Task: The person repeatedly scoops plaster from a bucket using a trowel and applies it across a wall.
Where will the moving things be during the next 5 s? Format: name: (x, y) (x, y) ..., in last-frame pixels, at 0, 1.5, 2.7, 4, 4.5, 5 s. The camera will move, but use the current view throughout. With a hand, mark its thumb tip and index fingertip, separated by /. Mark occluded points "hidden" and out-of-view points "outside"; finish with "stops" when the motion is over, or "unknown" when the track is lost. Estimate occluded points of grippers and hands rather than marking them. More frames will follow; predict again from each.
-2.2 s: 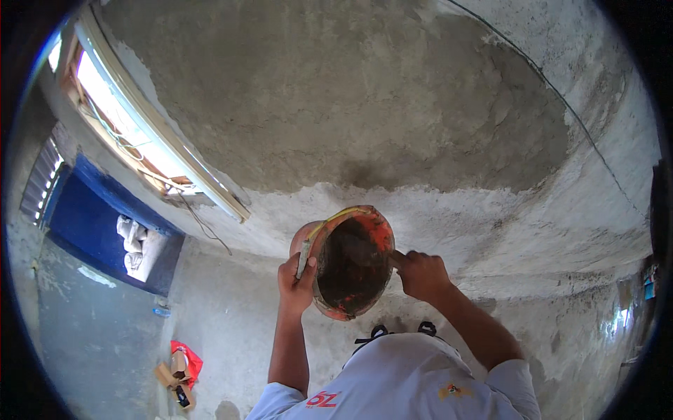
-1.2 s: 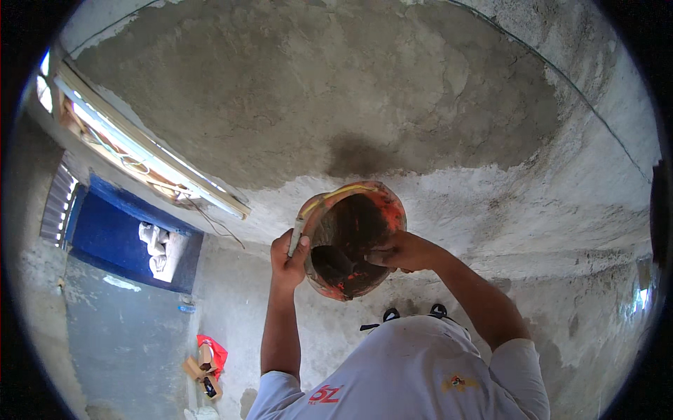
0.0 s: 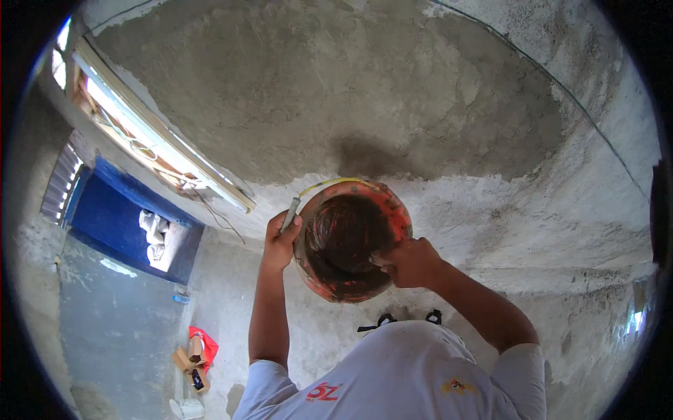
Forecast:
orange plaster bucket: (352, 240) (354, 258) (400, 269) (416, 270) (398, 269) (424, 273)
pointed metal trowel: (355, 258) (356, 281) (533, 213) (534, 140) (528, 137) (531, 146)
left hand: (301, 219)/(301, 227) (337, 239)/(326, 246) (358, 251)/(357, 248) (377, 265)/(377, 265) (356, 264)/(354, 259) (385, 265)/(384, 267)
right hand: (391, 264)/(380, 253) (377, 277)/(375, 286) (531, 263)/(520, 251) (534, 188)/(545, 171) (526, 187)/(540, 172) (533, 198)/(548, 185)

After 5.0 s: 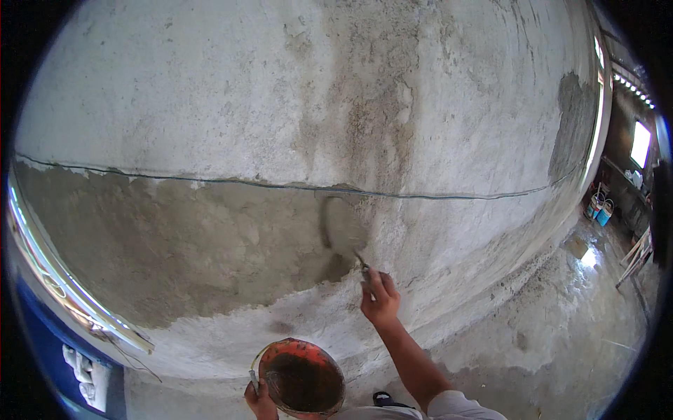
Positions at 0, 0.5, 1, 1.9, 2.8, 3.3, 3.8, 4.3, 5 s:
orange plaster bucket: (302, 378) (320, 371) (324, 373) (274, 392) (258, 366) (247, 365) (241, 369) (232, 365) (278, 378)
pointed metal trowel: (349, 239) (376, 248) (385, 288) (309, 402) (338, 386) (328, 378) (336, 347) (309, 373) (389, 276)
left hand: (263, 382)/(263, 383) (282, 378)/(286, 381) (285, 387)/(288, 384) (252, 395)/(247, 405) (214, 341)/(219, 350) (187, 355)/(195, 355) (171, 349)/(181, 349) (174, 350)/(180, 349) (226, 376)/(229, 374)
right hand: (370, 282)/(376, 266) (385, 287)/(394, 272) (407, 315)/(405, 303) (347, 394)/(335, 390) (378, 374)/(364, 367) (371, 381)/(358, 391) (372, 347)/(363, 337) (347, 383)/(336, 386) (408, 304)/(407, 285)

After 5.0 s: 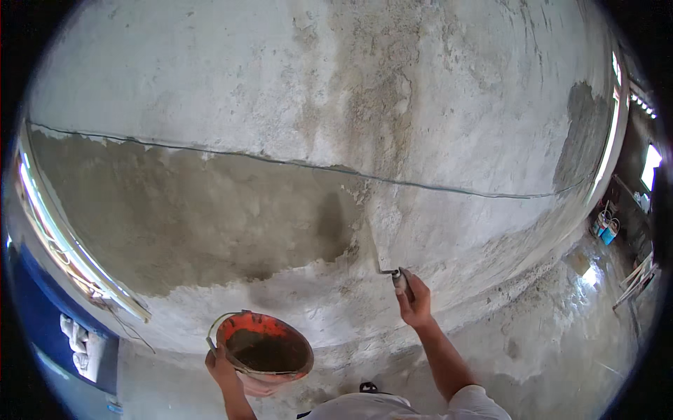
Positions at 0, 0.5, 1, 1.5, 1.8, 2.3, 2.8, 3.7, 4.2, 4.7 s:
orange plaster bucket: (265, 352) (292, 360) (291, 360) (275, 337) (263, 342) (251, 343) (226, 335) (279, 340) (275, 348) (266, 355)
pointed metal trowel: (381, 260) (376, 254) (365, 271) (313, 342) (282, 330) (255, 357) (245, 345) (378, 235) (372, 229) (371, 239)
left hand: (215, 345)/(219, 343) (252, 357)/(249, 357) (257, 360)/(252, 361) (244, 343)/(240, 344) (233, 335)/(231, 334) (226, 329)/(225, 328) (192, 333)/(192, 333) (236, 338)/(236, 339) (237, 344)/(237, 347) (230, 353)/(229, 355)
right hand: (397, 290)/(397, 272) (391, 283)/(393, 269) (386, 298)/(385, 284) (357, 344)/(342, 328) (314, 341)/(309, 332) (275, 359)/(280, 364) (284, 349)/(276, 361) (391, 273)/(393, 258) (382, 266)/(386, 250) (382, 275)/(386, 258)

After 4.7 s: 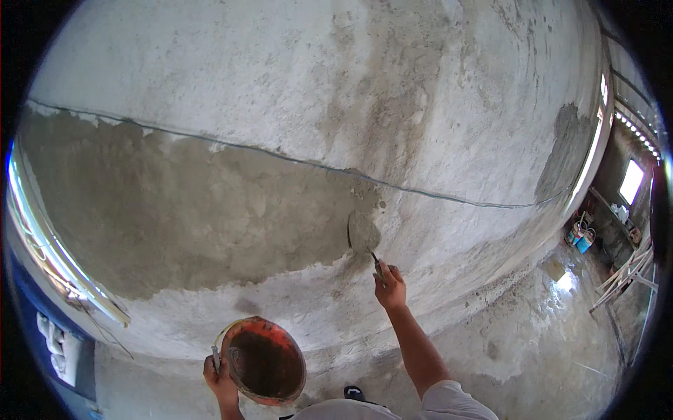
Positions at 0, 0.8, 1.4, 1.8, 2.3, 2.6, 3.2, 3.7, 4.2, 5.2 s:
orange plaster bucket: (263, 361) (241, 361) (243, 365) (230, 344) (259, 355) (274, 350) (275, 351) (266, 354) (260, 357) (253, 365)
pointed metal trowel: (367, 243) (261, 348) (252, 383) (254, 346) (357, 287) (377, 237) (372, 223) (369, 237) (360, 236) (370, 234)
left hand: (225, 361)/(224, 363) (201, 362)/(202, 364) (231, 357)/(228, 357) (196, 358)/(195, 358) (219, 359)/(221, 360) (233, 355)/(235, 359) (238, 359)/(239, 363) (228, 360)/(227, 364) (220, 360)/(219, 363) (215, 369)/(215, 372)
right hand: (377, 278)/(382, 261) (296, 362)/(291, 353) (264, 376)/(263, 381) (293, 348)/(283, 360) (381, 311)/(374, 300) (394, 271)/(401, 256) (385, 259)/(390, 245) (382, 269)/(386, 256) (372, 267)/(375, 252) (376, 267)/(382, 253)

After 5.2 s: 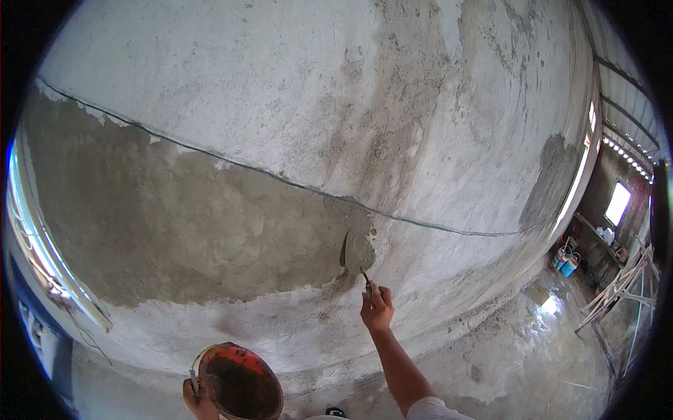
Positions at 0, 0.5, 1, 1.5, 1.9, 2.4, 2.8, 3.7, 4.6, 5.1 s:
orange plaster bucket: (240, 383) (238, 389) (234, 377) (229, 398) (222, 386) (219, 381) (217, 381) (244, 370) (218, 373) (218, 371)
pointed metal trowel: (361, 262) (332, 288) (263, 381) (240, 397) (236, 397) (223, 369) (219, 362) (248, 380) (219, 363) (222, 372)
left hand: (202, 385)/(201, 388) (202, 388)/(200, 389) (194, 374)/(193, 376) (201, 380)/(199, 372) (184, 376)/(180, 359) (190, 362)/(190, 350) (193, 357)/(195, 346) (217, 357)/(218, 349) (182, 366)/(179, 353) (180, 363)/(177, 349)
right hand: (365, 294)/(372, 281) (346, 320)/(348, 307) (302, 385)/(291, 371) (265, 405)/(261, 400) (264, 402)/(255, 397) (248, 378)/(246, 372) (240, 371)/(240, 368) (265, 379)/(267, 376) (243, 370)/(242, 373) (244, 387)/(239, 382)

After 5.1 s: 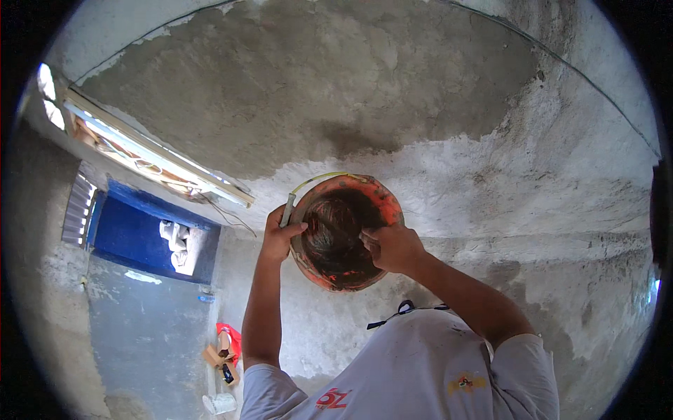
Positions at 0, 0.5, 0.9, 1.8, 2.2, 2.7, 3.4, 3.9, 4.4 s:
orange plaster bucket: (346, 232) (345, 232) (350, 228) (346, 226) (374, 236) (402, 242) (389, 249) stops
pointed metal trowel: (351, 233) (360, 231) (362, 234) (400, 217) (494, 187) (515, 113) (512, 103) (513, 105) (504, 100)
left hand: (304, 226)/(304, 210) (304, 224)/(306, 209) (308, 222)/(309, 208) (303, 233)/(296, 218) (336, 249)/(330, 237) (366, 252)/(361, 238) (354, 261)/(339, 244) (353, 261)/(340, 244) (353, 264)/(347, 251)
right hand: (371, 252)/(367, 246) (383, 251)/(384, 243) (387, 249)/(391, 239) (443, 227)/(428, 240) (515, 224)/(501, 228) (530, 163)/(544, 148) (526, 150)/(537, 133) (525, 154)/(534, 139) (516, 149)/(526, 133)

